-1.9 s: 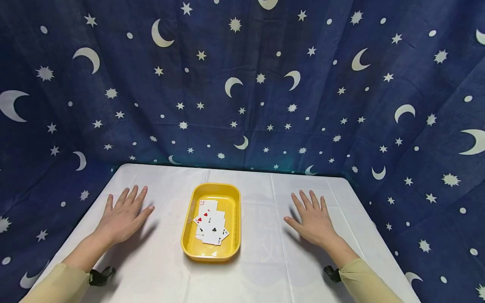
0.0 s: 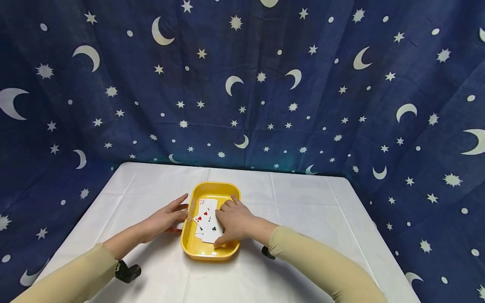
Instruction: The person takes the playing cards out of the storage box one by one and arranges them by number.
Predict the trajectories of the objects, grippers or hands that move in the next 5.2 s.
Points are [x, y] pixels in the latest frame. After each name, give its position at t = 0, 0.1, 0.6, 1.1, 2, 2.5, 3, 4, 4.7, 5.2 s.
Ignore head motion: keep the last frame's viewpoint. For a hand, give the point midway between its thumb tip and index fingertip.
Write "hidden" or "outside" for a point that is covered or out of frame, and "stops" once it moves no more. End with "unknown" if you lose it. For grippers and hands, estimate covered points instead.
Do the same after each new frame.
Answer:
ace of clubs playing card: [214, 229] [214, 229] [213, 229] [213, 229] [251, 190] [273, 187] [275, 200] [273, 205] stops
right hand: [216, 231] [217, 233] [218, 236] [218, 236] [254, 193] [277, 188] [278, 201] [276, 206] [277, 206] [275, 199]

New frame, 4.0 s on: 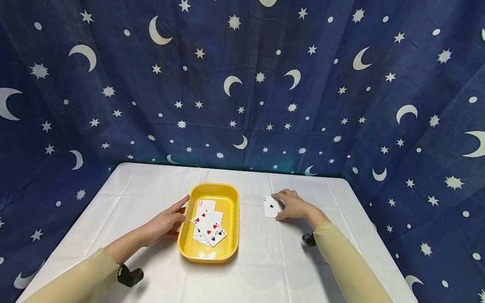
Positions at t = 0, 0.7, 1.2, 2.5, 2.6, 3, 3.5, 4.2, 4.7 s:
right hand: [275, 208] [275, 207] [274, 200] [217, 209] [215, 211] [213, 219] [210, 224] stops

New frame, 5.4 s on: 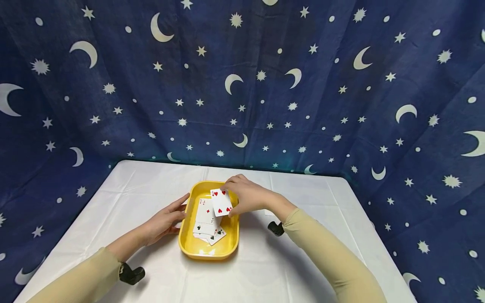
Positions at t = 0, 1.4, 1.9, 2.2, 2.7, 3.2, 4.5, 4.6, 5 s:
four of hearts playing card: [221, 202] [271, 210] [276, 220] [276, 226] [276, 231] stops
right hand: [225, 204] [274, 212] [279, 222] [279, 228] [279, 233] [278, 233] [266, 212] [259, 208] [230, 201]

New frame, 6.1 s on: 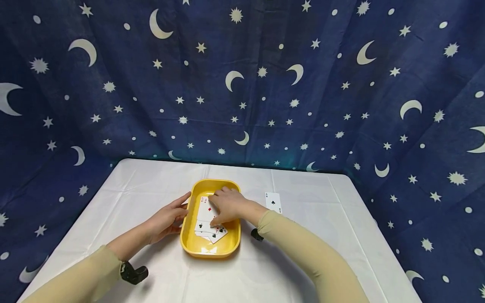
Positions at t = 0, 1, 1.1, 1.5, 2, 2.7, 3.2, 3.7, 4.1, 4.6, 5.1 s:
ace of diamonds playing card: [209, 210] [208, 209] [208, 209] [209, 207] [218, 201] [248, 195] [276, 192] [291, 196] [293, 202] stops
right hand: [210, 214] [211, 212] [211, 212] [212, 210] [220, 202] [250, 195] [278, 192] [293, 196] [296, 202] [296, 205] [295, 206]

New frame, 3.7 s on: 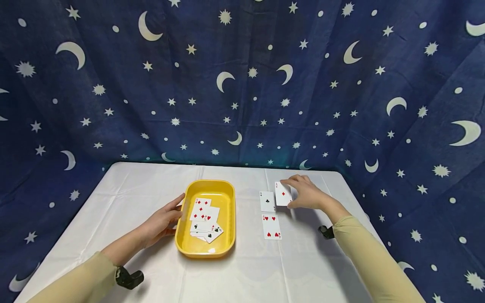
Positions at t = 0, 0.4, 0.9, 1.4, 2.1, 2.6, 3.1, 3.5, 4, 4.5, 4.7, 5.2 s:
right hand: [286, 194] [289, 200] [289, 203] [289, 204] [289, 204] [290, 200] [283, 190] [270, 187] [253, 188] [234, 190] [222, 194] [201, 207]

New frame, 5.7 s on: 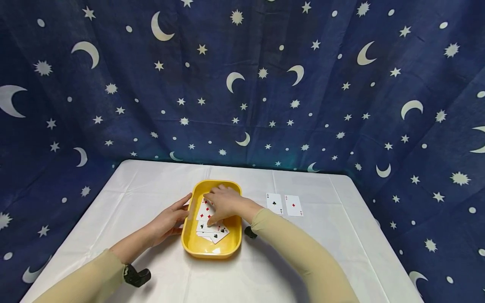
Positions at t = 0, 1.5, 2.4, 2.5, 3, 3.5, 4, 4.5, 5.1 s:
five of diamonds playing card: [207, 210] [210, 207] [249, 203] [254, 206] [273, 224] [280, 246] [283, 261] stops
right hand: [206, 212] [211, 210] [251, 204] [256, 207] [276, 226] [283, 248] [286, 263] stops

